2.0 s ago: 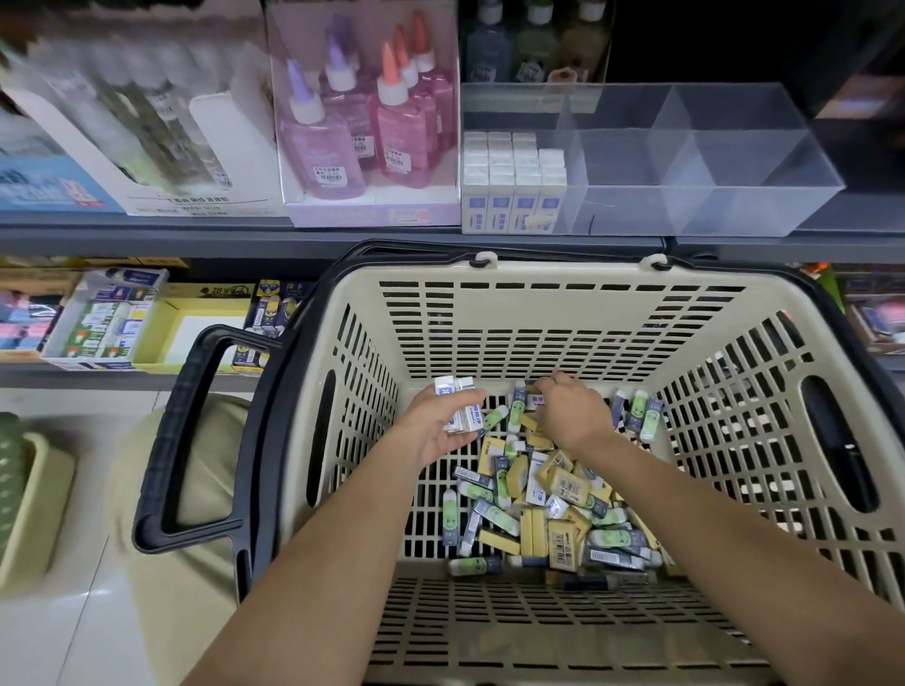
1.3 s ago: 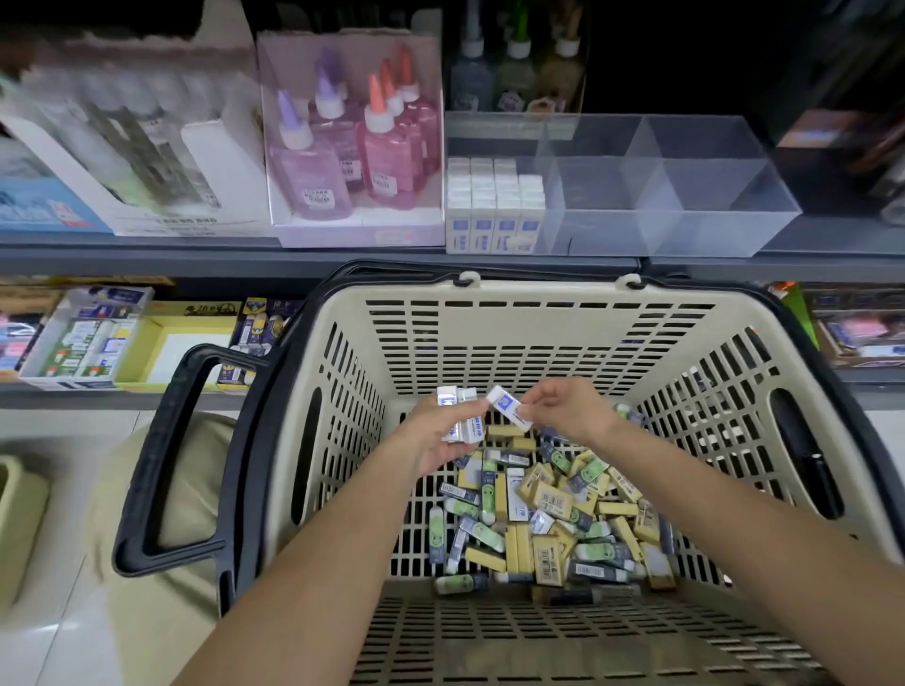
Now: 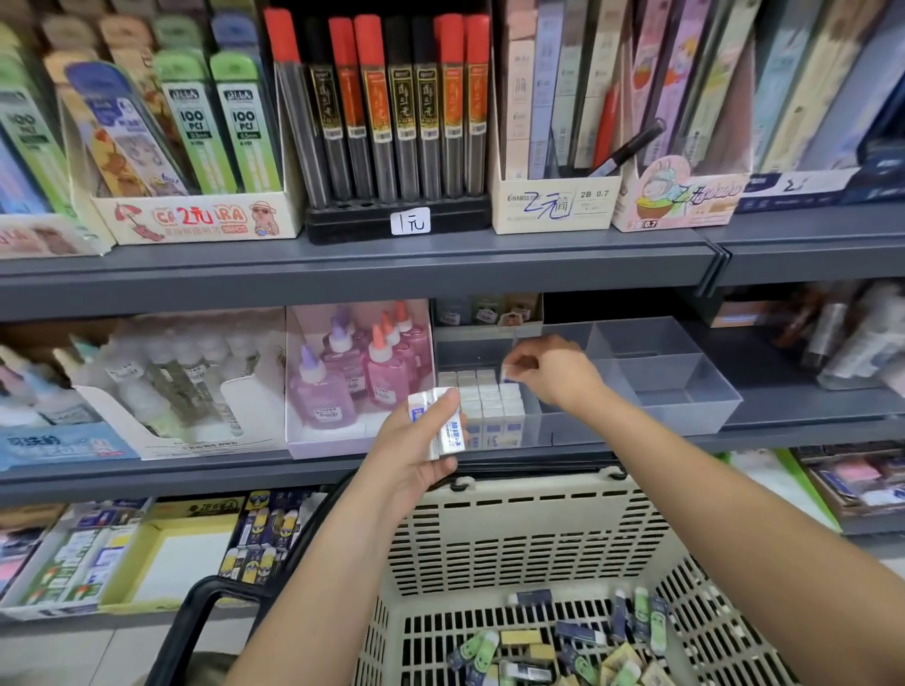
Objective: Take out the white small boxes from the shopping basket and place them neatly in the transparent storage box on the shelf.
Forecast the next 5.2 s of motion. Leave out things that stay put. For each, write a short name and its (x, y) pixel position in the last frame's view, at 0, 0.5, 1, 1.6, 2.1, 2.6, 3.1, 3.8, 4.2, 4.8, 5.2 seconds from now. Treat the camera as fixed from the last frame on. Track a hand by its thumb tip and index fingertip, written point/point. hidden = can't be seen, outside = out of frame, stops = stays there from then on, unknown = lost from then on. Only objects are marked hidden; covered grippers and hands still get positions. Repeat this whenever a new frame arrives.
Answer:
bunch of small white boxes: (438, 421) (454, 421) (438, 416) (439, 416) (441, 417) (443, 420) (455, 419) (454, 438) (454, 438) (478, 430) (458, 414)
small white box with blue label: hidden hidden (520, 364) (508, 363) (507, 372) (506, 376) hidden hidden hidden hidden hidden
small white box with blue label: hidden hidden hidden hidden hidden hidden (469, 413) (549, 374) (535, 396) hidden hidden
small white box with blue label: hidden hidden hidden hidden hidden hidden hidden hidden hidden (505, 437) (525, 369)
left hand: (461, 393)/(458, 407) (466, 406)/(471, 405) (460, 396)/(462, 400) (462, 397)/(457, 395) (465, 399)/(462, 397) (466, 401)/(463, 400) (473, 414)/(480, 401) (482, 411)/(479, 413) (478, 423)/(482, 415) (503, 416)/(516, 419) (477, 397)/(486, 398)
right hand: (508, 368)/(498, 373) (506, 357)/(500, 354) (536, 340)/(534, 345) (521, 346)/(510, 341) (513, 359)/(505, 362) (520, 368)/(515, 361) (516, 368)/(504, 366) (563, 357)/(559, 353) (530, 383)/(533, 388) (510, 402)/(504, 404) (547, 360)/(540, 352)

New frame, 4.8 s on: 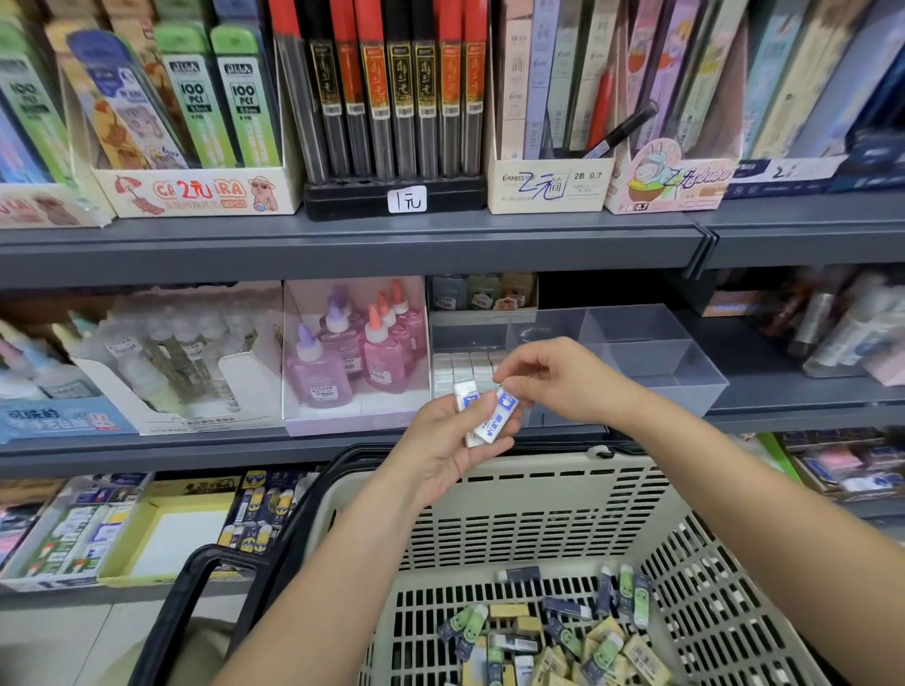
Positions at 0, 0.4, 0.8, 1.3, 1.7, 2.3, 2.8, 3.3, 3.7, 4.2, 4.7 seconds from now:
bunch of small white boxes: (470, 407) (451, 392) (447, 392) (470, 395) hidden hidden hidden hidden hidden hidden hidden
small white box with blue label: (496, 414) (517, 350) (527, 361) hidden hidden hidden hidden hidden hidden hidden hidden
small white box with blue label: hidden (451, 392) (447, 392) (470, 395) (531, 343) (518, 368) hidden hidden hidden hidden hidden
handful of small white boxes: hidden hidden hidden hidden hidden hidden hidden hidden hidden outside (492, 648)
left hand: (494, 394)/(507, 398) (469, 376)/(479, 377) (463, 386)/(462, 381) (469, 397)/(483, 385) (445, 374)/(445, 359) (451, 401)/(440, 372) (484, 486)/(489, 469) outside/(528, 660) (504, 682)/(507, 651) (532, 684)/(520, 653) (510, 610)/(514, 634)
right hand: (502, 381)/(496, 382) (539, 341)/(532, 334) (526, 349)/(525, 340) (498, 353)/(488, 352) (543, 324)/(532, 315) (507, 354)/(518, 353) (567, 434)/(561, 446) outside/(561, 663) (565, 643)/(580, 628) outside outside

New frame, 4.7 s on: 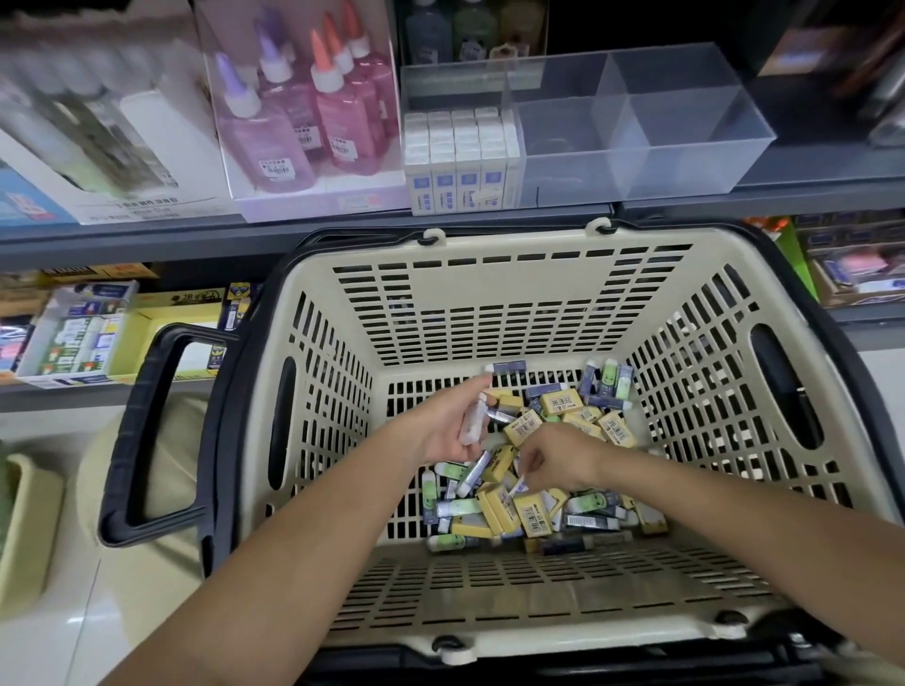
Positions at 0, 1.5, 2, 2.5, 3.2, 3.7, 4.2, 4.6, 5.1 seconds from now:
handful of small white boxes: (474, 420) (470, 424) (438, 380) (440, 383) (468, 393) (471, 390) (496, 414) (496, 402) (486, 395)
small white box with blue label: hidden (510, 384) (459, 362) (461, 373) (490, 390) (496, 396) hidden hidden hidden
small white box with blue label: hidden hidden hidden hidden hidden (518, 430) (513, 418) (513, 402) (504, 394)
left hand: (493, 391)/(495, 410) (498, 394)/(500, 403) (452, 371)/(446, 362) (457, 366)/(455, 373) (485, 384)/(486, 385) (491, 402)/(494, 386) (521, 426)/(512, 413) (522, 408)/(506, 395) (513, 399)/(499, 390)
right hand: (524, 478)/(520, 476) (517, 399)/(513, 388) (527, 464)/(522, 468) (532, 502)/(516, 517) (550, 455)/(549, 451) (526, 424)/(526, 416) (579, 408)/(580, 410) (563, 433)/(560, 438) (549, 475)/(537, 464)

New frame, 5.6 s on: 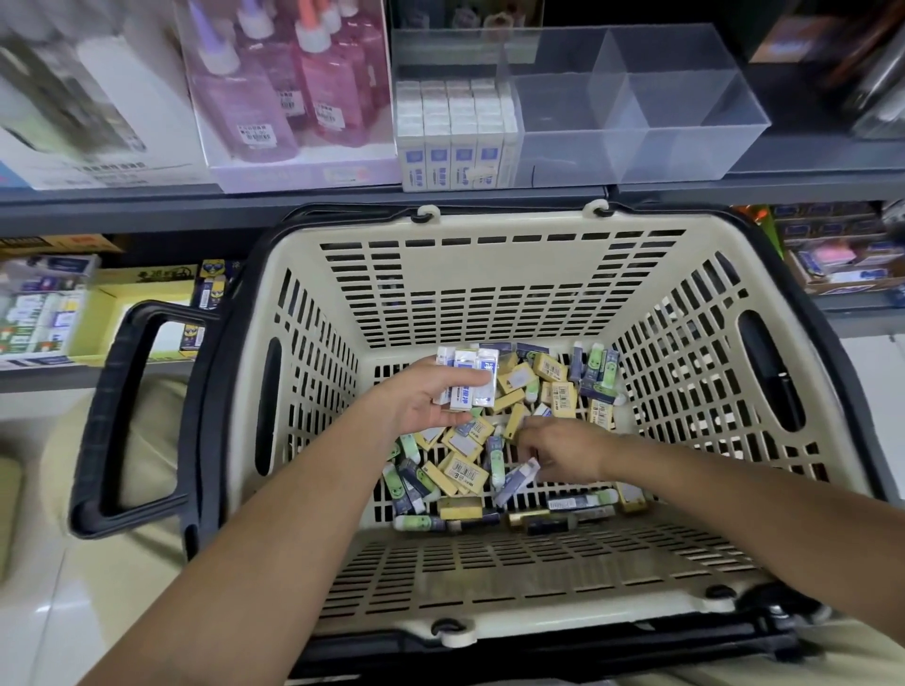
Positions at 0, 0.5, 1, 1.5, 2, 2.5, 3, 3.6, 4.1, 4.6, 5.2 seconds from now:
handful of small white boxes: (468, 378) (452, 357) (471, 362) (468, 377) (480, 375) (480, 379) (480, 384) (474, 376) (470, 372) (475, 290) (381, 110)
small white box with blue label: (518, 481) (515, 374) (490, 359) (486, 374) hidden hidden hidden hidden hidden hidden hidden
small white box with blue label: hidden (558, 423) (558, 423) (553, 420) (511, 374) hidden hidden hidden hidden hidden hidden
small white box with blue label: hidden hidden hidden hidden hidden hidden hidden (558, 504) (563, 508) (542, 378) (495, 140)
left hand: (493, 381)/(482, 372) (480, 360)/(477, 357) (501, 362)/(496, 360) (497, 382)/(483, 373) (505, 358)/(505, 369) (511, 383)/(501, 375) (510, 388)/(503, 383) (503, 381)/(495, 373) (501, 376)/(492, 366) (504, 306)/(496, 281) (419, 102)/(404, 85)
right hand: (536, 471)/(524, 455) (525, 389)/(536, 366) (544, 372)/(545, 377) (565, 436)/(581, 423) (503, 390)/(528, 391) (605, 471)/(589, 468) (580, 514)/(563, 487) (579, 511)/(571, 499) (581, 514)/(573, 504) (561, 357)/(548, 360) (525, 125)/(517, 112)

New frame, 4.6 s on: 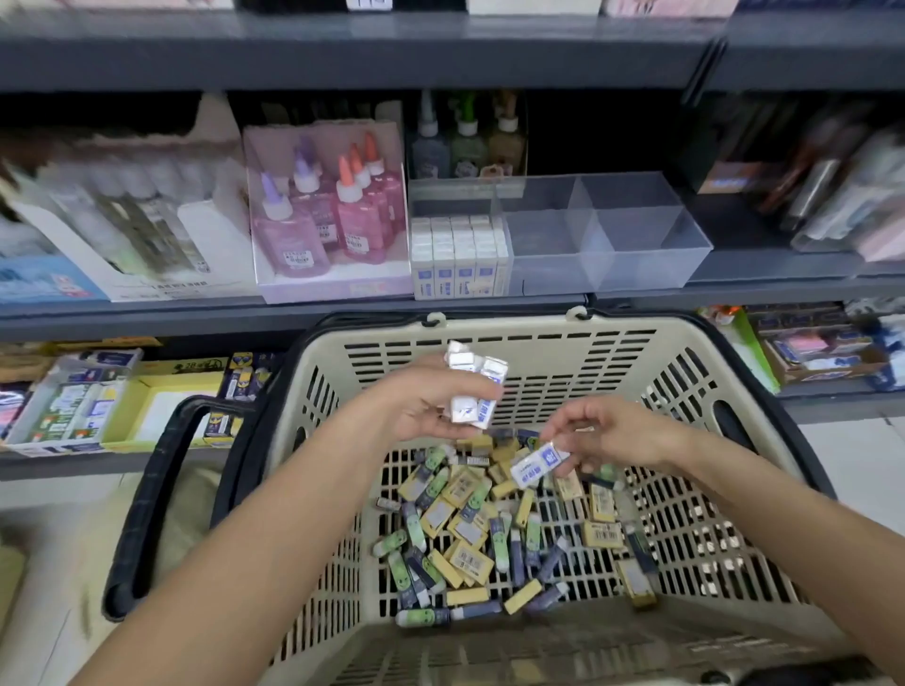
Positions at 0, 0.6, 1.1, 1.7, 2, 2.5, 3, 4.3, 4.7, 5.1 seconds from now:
handful of small white boxes: (475, 385) (399, 248) (369, 254) (377, 254) (382, 253) (373, 257) (380, 256) (353, 247) (357, 253) (370, 254)
small white box with blue label: (539, 464) (489, 268) (426, 208) (430, 242) hidden hidden hidden hidden hidden hidden
small white box with blue label: hidden hidden hidden hidden (392, 231) (435, 201) (427, 226) hidden hidden hidden
left hand: (501, 399)/(493, 377) (428, 243)/(417, 230) (395, 244)/(380, 234) (404, 250)/(391, 237) (414, 250)/(404, 231) (386, 260)/(384, 244) (391, 258)/(392, 240) (385, 236)/(370, 222) (388, 245)/(375, 229) (406, 242)/(391, 236)
right hand: (555, 445)/(543, 447) (511, 257)/(505, 248) (427, 196)/(420, 196) (414, 220)/(420, 231) (380, 228)/(403, 232) (443, 172)/(442, 173) (423, 211)/(419, 222) (437, 197)/(435, 186) (429, 202)/(422, 205) (409, 185)/(409, 195)

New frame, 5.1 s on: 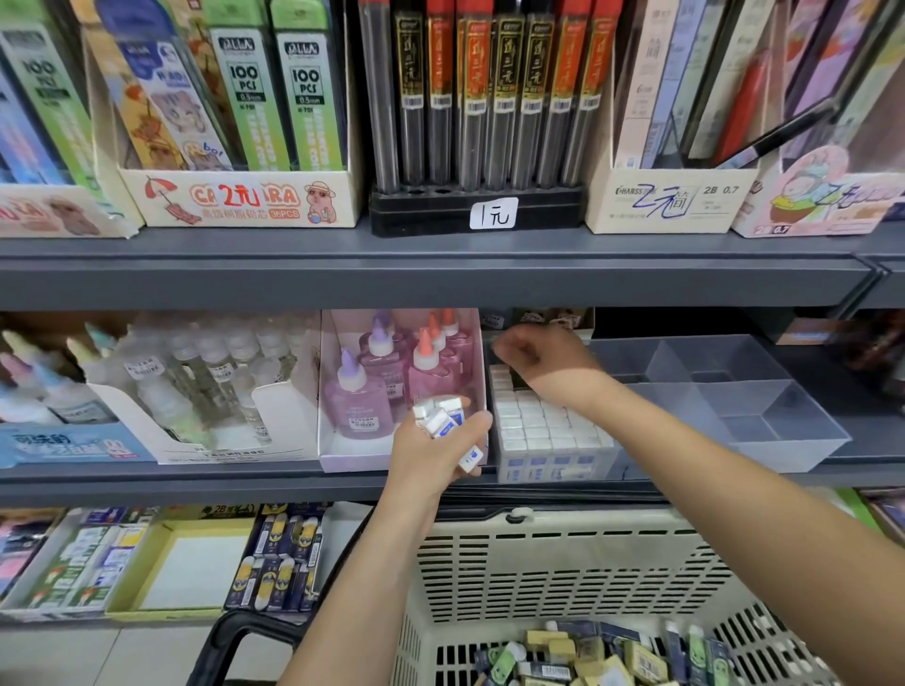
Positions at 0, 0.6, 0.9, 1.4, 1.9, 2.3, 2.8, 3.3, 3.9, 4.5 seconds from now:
handful of small white boxes: (448, 429) (445, 421) (447, 426) (431, 416) (435, 410) (443, 412) (435, 419) (440, 423) (450, 421) (436, 417)
small white box with blue label: hidden (489, 411) (487, 400) (489, 395) (502, 353) (498, 365) hidden hidden hidden hidden
small white box with blue label: hidden hidden hidden hidden hidden (461, 410) (493, 374) (501, 348) hidden hidden
small white box with blue label: hidden hidden hidden hidden hidden hidden hidden hidden (466, 417) (482, 394)
left hand: (490, 417)/(471, 408) (471, 411)/(475, 407) (468, 400)/(480, 406) (466, 409)/(460, 402) (461, 404)/(452, 394) (469, 404)/(462, 398) (448, 405)/(457, 401) (454, 415)/(462, 406) (459, 411)/(471, 405) (480, 412)/(474, 400)
right hand: (490, 350)/(488, 358) (487, 378)/(487, 377) (497, 371)/(494, 366) (507, 365)/(505, 364) (511, 327)/(507, 338) (501, 337)/(496, 353) (513, 339)/(507, 344) (516, 330)/(510, 335) (484, 349)/(497, 364) (500, 373)/(495, 368)

